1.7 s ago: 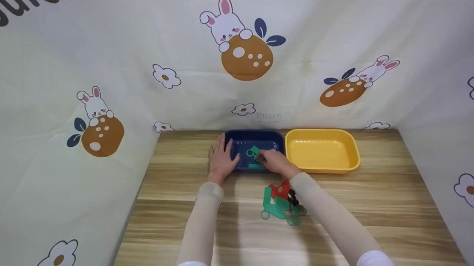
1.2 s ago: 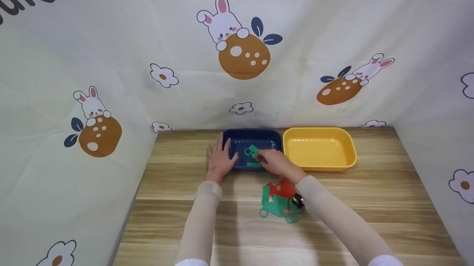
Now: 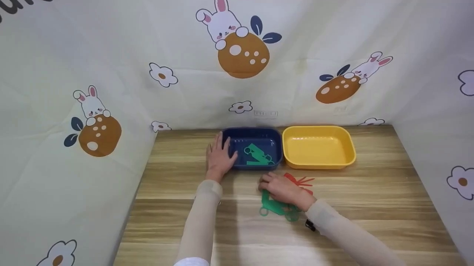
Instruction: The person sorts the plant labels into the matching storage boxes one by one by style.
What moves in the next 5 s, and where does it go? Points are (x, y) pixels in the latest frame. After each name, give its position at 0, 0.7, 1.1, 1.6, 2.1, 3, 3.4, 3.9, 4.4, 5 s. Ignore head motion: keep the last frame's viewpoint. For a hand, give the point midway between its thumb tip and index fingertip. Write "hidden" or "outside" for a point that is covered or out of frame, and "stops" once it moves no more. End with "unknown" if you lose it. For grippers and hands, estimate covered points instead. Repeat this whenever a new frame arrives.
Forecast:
green plastic plant label with ring: (265, 199) (262, 199) (261, 198) (260, 182) (260, 160) (257, 154) stops
right hand: (260, 193) (261, 191) (263, 192) (264, 181) (265, 163) (260, 156) (261, 156) (261, 158) (261, 164) (263, 182)

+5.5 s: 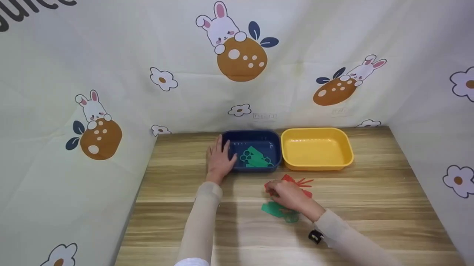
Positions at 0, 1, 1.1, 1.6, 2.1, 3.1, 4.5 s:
green plastic plant label with ring: (273, 211) (273, 211) (273, 211) (268, 210) (268, 208) (270, 206) (269, 195)
right hand: (266, 197) (268, 208) (267, 209) (267, 212) (269, 207) (266, 209) (266, 197)

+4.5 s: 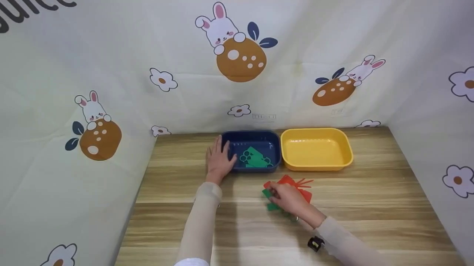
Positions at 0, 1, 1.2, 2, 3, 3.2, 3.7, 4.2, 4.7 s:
green plastic plant label with ring: (269, 195) (271, 188) (270, 180) (262, 152) (258, 155) stops
right hand: (265, 198) (265, 183) (265, 176) (260, 147) (260, 157) (263, 158) (265, 160) (265, 169) (267, 192)

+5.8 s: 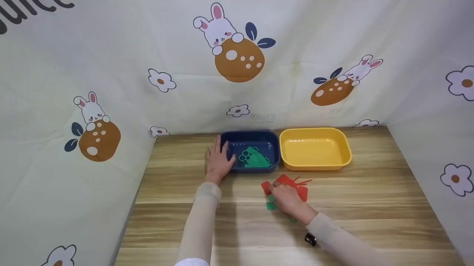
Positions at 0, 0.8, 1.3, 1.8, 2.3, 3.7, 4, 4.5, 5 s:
green plastic plant label with ring: (273, 199) (280, 194) (276, 188) (275, 181) (270, 175) (263, 152) (260, 155) stops
right hand: (269, 196) (269, 191) (268, 183) (268, 175) (266, 171) (258, 147) (256, 149) (258, 157) (260, 158)

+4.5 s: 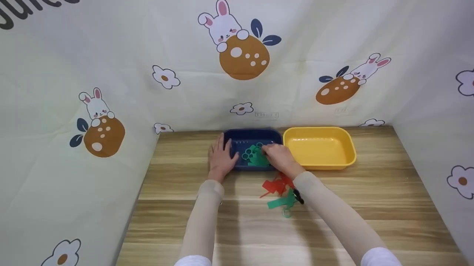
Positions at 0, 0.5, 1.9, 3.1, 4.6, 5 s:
right hand: (262, 155) (263, 157) (262, 163) (265, 193) (269, 205) (272, 203)

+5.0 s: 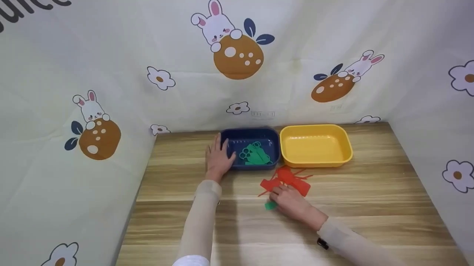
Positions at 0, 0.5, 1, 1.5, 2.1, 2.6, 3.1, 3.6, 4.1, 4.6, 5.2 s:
green plastic plant label with ring: (271, 205) (272, 205) (272, 206) (272, 196) (274, 186) (270, 175) (268, 162) (267, 152) (264, 152) (261, 153) (259, 155)
right hand: (270, 202) (272, 201) (272, 203) (269, 198) (268, 183) (265, 171) (264, 156) (264, 146) (265, 146) (261, 152) (261, 158)

